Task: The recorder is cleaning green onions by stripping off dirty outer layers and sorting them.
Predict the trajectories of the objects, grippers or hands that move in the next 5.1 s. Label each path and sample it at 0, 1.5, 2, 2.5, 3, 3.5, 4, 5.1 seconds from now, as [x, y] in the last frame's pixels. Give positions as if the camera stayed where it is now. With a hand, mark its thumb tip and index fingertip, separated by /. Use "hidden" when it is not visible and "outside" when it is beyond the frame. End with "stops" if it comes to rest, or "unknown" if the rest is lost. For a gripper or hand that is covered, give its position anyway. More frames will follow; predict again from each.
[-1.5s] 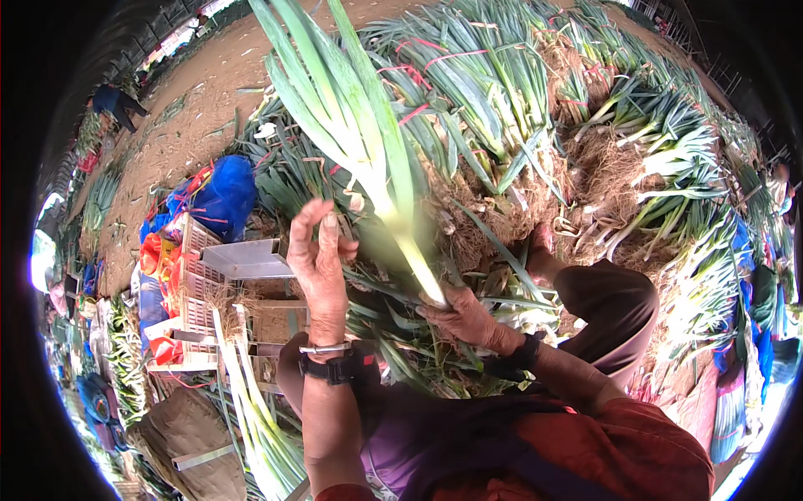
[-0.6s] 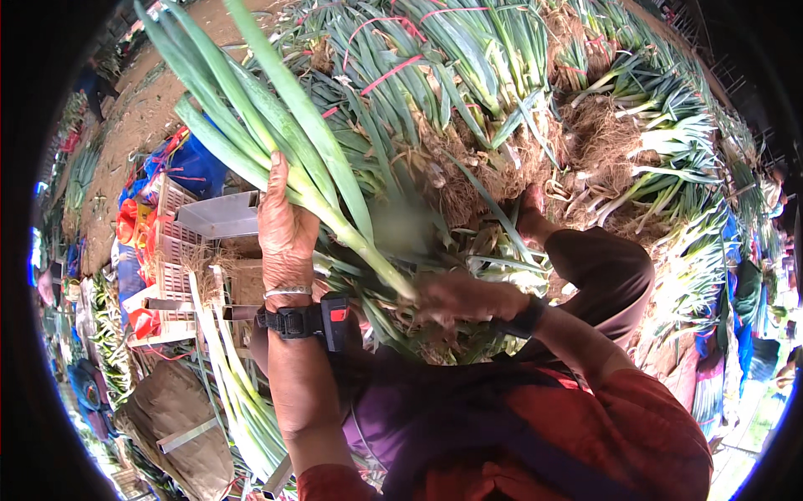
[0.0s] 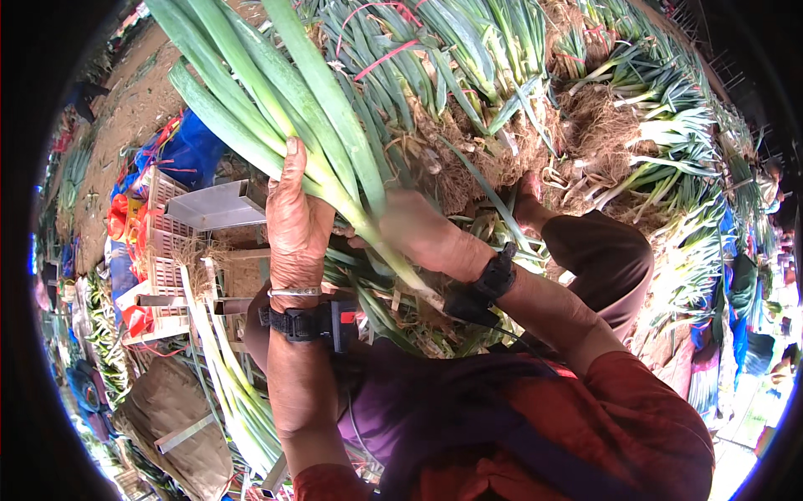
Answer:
thick green onion with broad leaves: [324, 182] [308, 197] [285, 210] [304, 194] [279, 188] [253, 177] [300, 175] [205, 211]
left hand: [290, 147]/[299, 125] [233, 159]/[276, 121] [197, 185]/[237, 133] [228, 161]/[266, 133] [228, 159]/[253, 143] [208, 154]/[244, 141] [287, 165]/[308, 169] [166, 182]/[185, 141]
right hand: [368, 230]/[350, 224] [367, 231]/[367, 228] [426, 266]/[422, 258] [363, 240]/[370, 220] [365, 253]/[367, 245] [407, 290]/[415, 281] [457, 285]/[449, 277] [367, 243]/[362, 218]

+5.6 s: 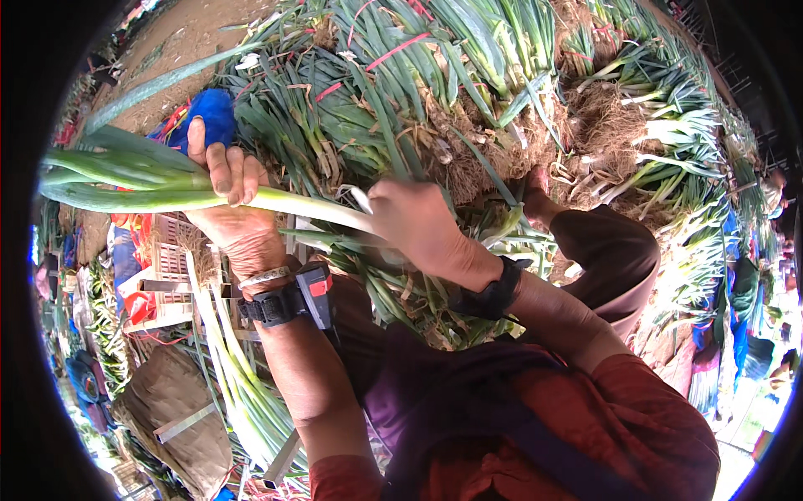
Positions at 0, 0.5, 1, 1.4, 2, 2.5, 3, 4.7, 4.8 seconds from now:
thick green onion with broad leaves: [226, 194] [207, 215] [154, 185] [172, 173] [207, 173] [212, 124] [254, 156] [278, 134] [278, 134]
left hand: [178, 161]/[201, 125] [159, 185]/[171, 148] [179, 181]/[202, 151] [226, 157]/[231, 150] [193, 167]/[195, 154] [232, 175]/[224, 163] [374, 206]/[368, 172] [407, 235]/[402, 212] [407, 236]/[402, 215]
right hand: [373, 212]/[378, 208] [484, 261]/[481, 249] [396, 264]/[397, 249] [466, 283]/[465, 279] [432, 229]/[431, 203] [337, 236]/[342, 232] [304, 200]/[319, 205] [403, 150]/[410, 137] [411, 146]/[419, 132]

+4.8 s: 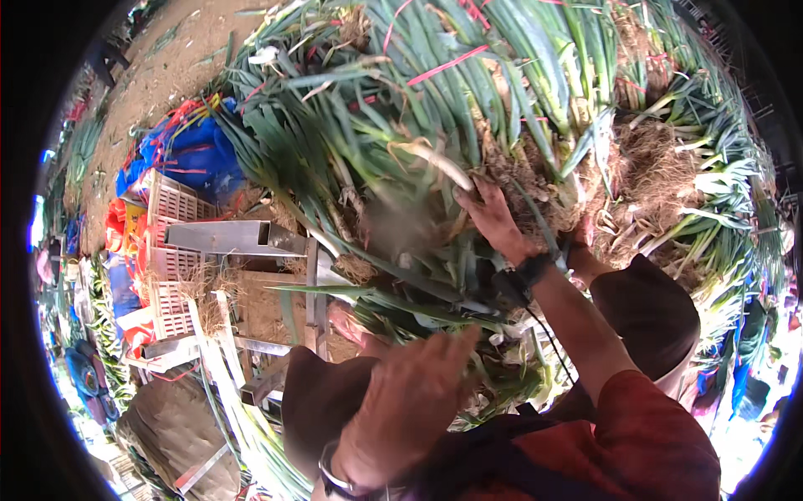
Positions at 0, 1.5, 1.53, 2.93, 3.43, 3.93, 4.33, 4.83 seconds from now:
slender green onion with bent leaves: [383, 138] [430, 245] [436, 244] [261, 278] [243, 232] [218, 265] [240, 296] [250, 202]
left hand: [471, 373]/[464, 339] [419, 209]/[414, 198] [416, 211]/[415, 198] [189, 248]/[206, 197] [213, 237]/[207, 210] [212, 250]/[197, 234] [231, 267]/[214, 246] [210, 349]/[226, 281]
right hand: [458, 197]/[467, 177] [470, 285]/[467, 231] [480, 282]/[478, 225] [466, 423]/[463, 405] [517, 293]/[512, 272] [495, 334]/[489, 325] [445, 368]/[435, 344] [372, 223]/[375, 213]

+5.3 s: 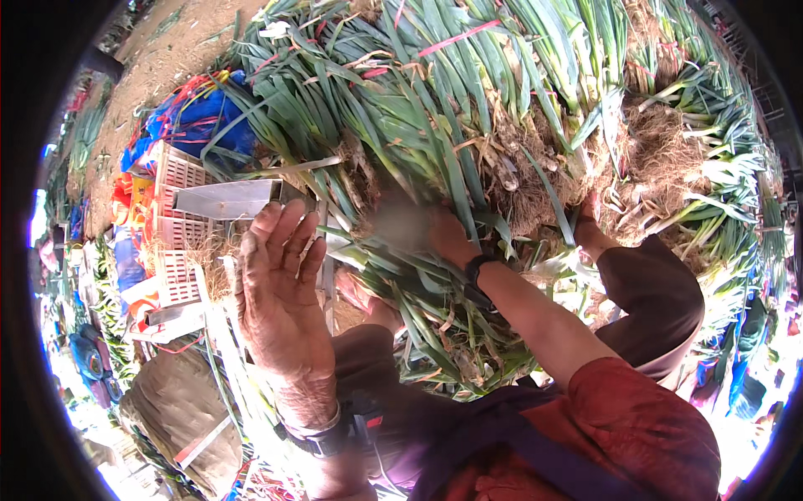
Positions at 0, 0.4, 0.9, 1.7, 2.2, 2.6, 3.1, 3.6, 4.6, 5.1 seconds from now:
green onion with long narrow leaves: hidden hidden [409, 174] [377, 144] [538, 237] [570, 404] [411, 255] [274, 223] [304, 194] [282, 215]
left hand: [239, 251]/[270, 213] [300, 241]/[328, 216] [297, 237]/[319, 211] [269, 256]/[287, 229] [334, 214]/[349, 198] [403, 195]/[415, 176] [343, 201]/[366, 174] [195, 225]/[218, 190] [196, 212]/[234, 163] [198, 199]/[224, 169]
right hand: [425, 223]/[427, 213] [422, 214]/[428, 206] [468, 307]/[460, 298] [397, 191]/[402, 187] [494, 255]/[485, 261] [516, 335]/[513, 317] [478, 240]/[480, 227] [535, 323]/[526, 306] [530, 275]/[516, 263] [551, 291]/[548, 296]

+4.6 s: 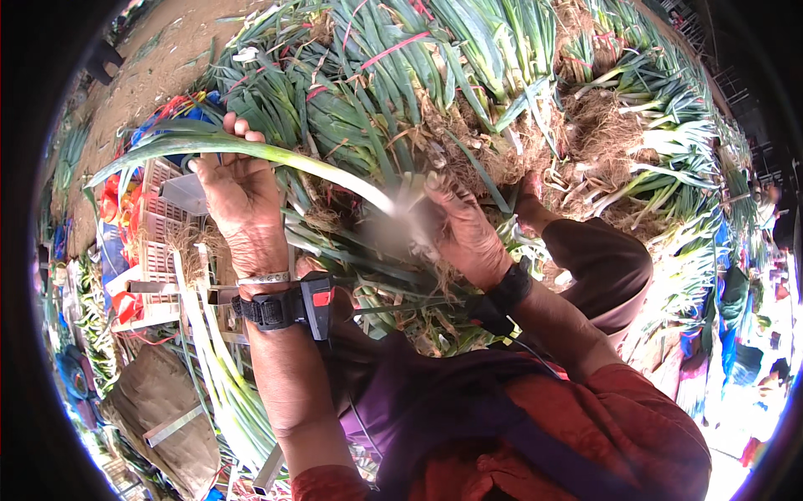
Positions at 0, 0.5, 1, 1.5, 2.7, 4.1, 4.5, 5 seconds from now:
green onion with long narrow leaves: [266, 152] [249, 169] [212, 192] [243, 165] [271, 124] [229, 160] [221, 163] [232, 149]
left hand: [193, 148]/[222, 122] [195, 143]/[213, 130] [161, 178]/[175, 172] [206, 148]/[228, 122] [262, 122]/[272, 99] [191, 147]/[214, 109] [188, 151]/[208, 115] [202, 134]/[232, 98]
right hand: [430, 191]/[419, 186] [449, 200]/[449, 208] [466, 260]/[457, 245] [372, 235]/[371, 219] [359, 203]/[365, 191] [366, 233]/[366, 219] [379, 249]/[377, 220] [384, 270]/[374, 251]

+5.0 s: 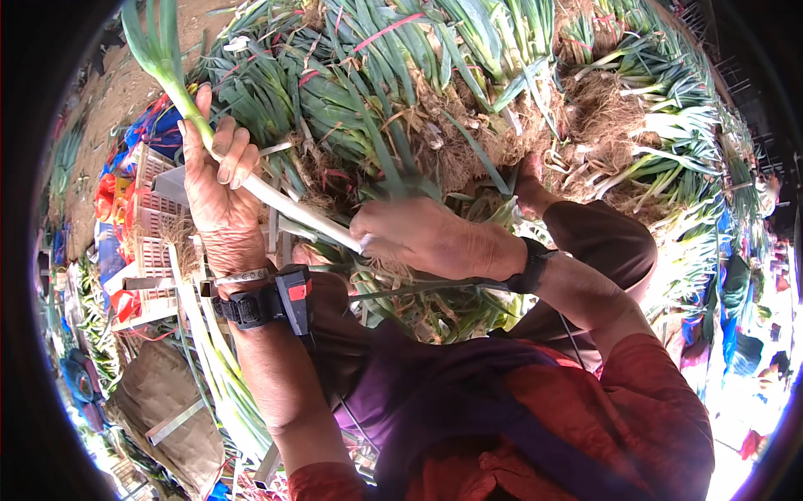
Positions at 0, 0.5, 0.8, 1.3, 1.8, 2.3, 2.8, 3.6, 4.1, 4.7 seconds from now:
green onion with long narrow leaves: [211, 140] [166, 174] [184, 155] [193, 151] [230, 135] [259, 101] [269, 99] [290, 109] hidden hidden
left hand: [182, 128]/[212, 88] [137, 167]/[157, 126] [150, 153]/[178, 106] [170, 149]/[201, 122] [197, 130]/[245, 97] [232, 102]/[286, 75] [271, 96]/[302, 85] [287, 99]/[308, 90] [332, 118]/[344, 111] [191, 174]/[204, 155]
right hand: [375, 257]/[364, 238] [431, 255]/[433, 247] [356, 221]/[351, 213] [361, 231]/[363, 233] [378, 229]/[379, 240] [398, 246]/[395, 254] [402, 178]/[393, 172] [374, 254]/[379, 247] [666, 190]/[671, 192] [382, 158]/[385, 157]

